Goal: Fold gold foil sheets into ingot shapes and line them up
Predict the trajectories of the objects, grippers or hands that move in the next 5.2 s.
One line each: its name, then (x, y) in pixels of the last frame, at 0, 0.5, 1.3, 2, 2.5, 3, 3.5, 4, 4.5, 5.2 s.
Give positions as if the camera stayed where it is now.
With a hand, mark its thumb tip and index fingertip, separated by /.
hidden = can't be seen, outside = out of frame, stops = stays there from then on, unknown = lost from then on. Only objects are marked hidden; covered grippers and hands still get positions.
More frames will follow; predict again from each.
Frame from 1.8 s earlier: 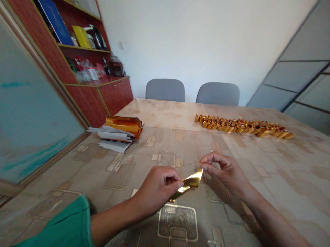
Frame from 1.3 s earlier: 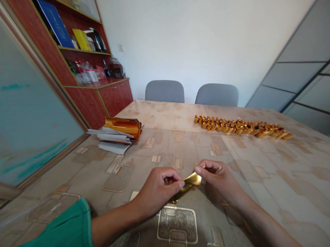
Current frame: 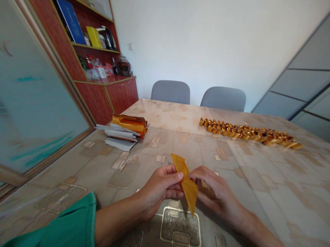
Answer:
folded gold foil sheet: (186, 181) (187, 182) (185, 175) (186, 172) stops
left hand: (187, 174)/(184, 175) (190, 178)/(183, 181) (192, 179)/(185, 180) (190, 174)/(187, 176) (191, 178)/(188, 180) (191, 178)/(188, 181) (192, 179)/(189, 180) (188, 174)/(187, 173) (189, 175)/(186, 179) (190, 175)/(188, 177)
right hand: (192, 192)/(186, 185) (193, 198)/(183, 189) (189, 184)/(193, 193) (190, 178)/(195, 187) (188, 183)/(193, 193) (189, 181)/(194, 191) (187, 183)/(194, 191) (190, 181)/(193, 186) (190, 180)/(194, 189) (192, 180)/(195, 186)

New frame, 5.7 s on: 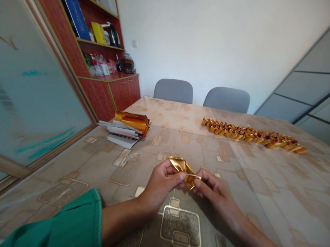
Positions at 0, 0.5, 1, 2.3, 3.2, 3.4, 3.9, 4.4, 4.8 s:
folded gold foil sheet: (186, 172) (187, 173) (185, 171) (189, 184) (189, 185) (188, 183) (190, 177) (190, 179) (190, 179)
left hand: (190, 174)/(185, 169) (191, 176)/(185, 170) (190, 173)/(179, 167) (187, 177)/(184, 175) (189, 178)/(180, 178) (190, 179)/(180, 180) (195, 184)/(183, 184) (193, 179)/(185, 183) (195, 184)/(188, 186)

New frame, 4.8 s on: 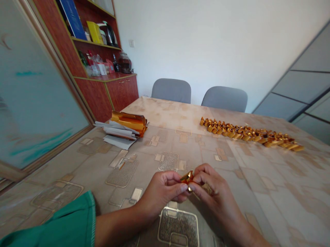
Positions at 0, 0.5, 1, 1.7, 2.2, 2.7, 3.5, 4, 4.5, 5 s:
folded gold foil sheet: (188, 180) (189, 180) (189, 181) (188, 179) (189, 180) (187, 179) (187, 180) (188, 181) (189, 188) (190, 181)
left hand: (193, 184)/(186, 186) (191, 180)/(188, 183) (193, 184)/(190, 185) (192, 183)/(187, 183) (191, 181)/(188, 184) (190, 178)/(187, 182) (191, 180)/(188, 182) (194, 186)/(188, 190) (198, 193)/(189, 197) (190, 181)/(187, 182)

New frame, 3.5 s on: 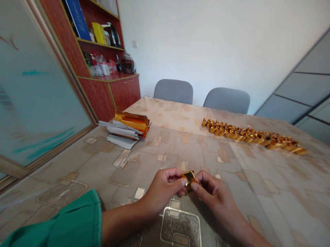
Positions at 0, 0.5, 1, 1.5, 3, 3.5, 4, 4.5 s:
folded gold foil sheet: (190, 180) (191, 181) (192, 188) (192, 182) (195, 179) (196, 181) (195, 187) (198, 198)
left hand: (193, 180)/(190, 183) (197, 187)/(190, 190) (201, 194)/(191, 197) (193, 181)/(190, 182) (189, 181)/(187, 183) (191, 182)/(187, 185) (194, 183)/(185, 185) (195, 192)/(191, 193)
right hand: (191, 183)/(195, 191) (191, 186)/(193, 188) (189, 186)/(193, 195) (184, 188)/(183, 186) (192, 183)/(195, 188) (192, 186)/(193, 189) (201, 181)/(193, 191) (200, 187)/(199, 202)

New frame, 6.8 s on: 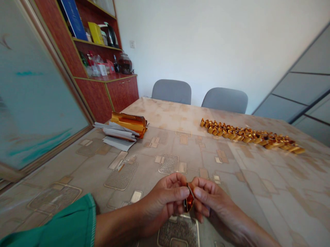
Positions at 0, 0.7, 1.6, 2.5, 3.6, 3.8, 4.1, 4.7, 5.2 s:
folded gold foil sheet: (190, 200) (190, 197) (190, 198) (192, 199) (193, 193) (194, 194) (192, 196) (193, 199) (192, 199)
left hand: (191, 191)/(185, 188) (196, 198)/(186, 189) (196, 198)/(186, 188) (197, 200)/(190, 186) (190, 188)/(188, 181) (193, 189)/(192, 183) (191, 191)/(190, 183) (193, 201)/(189, 187) (196, 201)/(188, 187)
right hand: (194, 188)/(193, 196) (193, 189)/(189, 194) (194, 192)/(191, 195) (197, 196)/(191, 199) (197, 187)/(193, 193) (197, 186)/(193, 194) (197, 196)/(194, 195) (197, 200)/(191, 197) (196, 200)/(191, 200)

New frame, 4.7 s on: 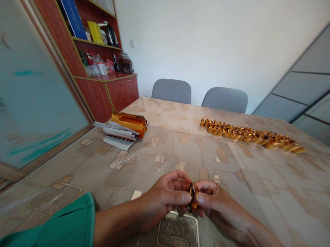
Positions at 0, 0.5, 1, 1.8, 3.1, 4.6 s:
folded gold foil sheet: (193, 198) (191, 198) (190, 199) (188, 196) (191, 190) (193, 190)
left hand: (193, 200)/(189, 186) (195, 200)/(188, 186) (195, 200)/(187, 187) (193, 202)/(187, 187) (188, 183)/(189, 180) (195, 195)/(191, 189)
right hand: (197, 199)/(191, 196) (196, 199)/(191, 200) (196, 199)/(190, 198) (192, 195)/(188, 196) (197, 191)/(190, 189) (187, 192)/(195, 192)

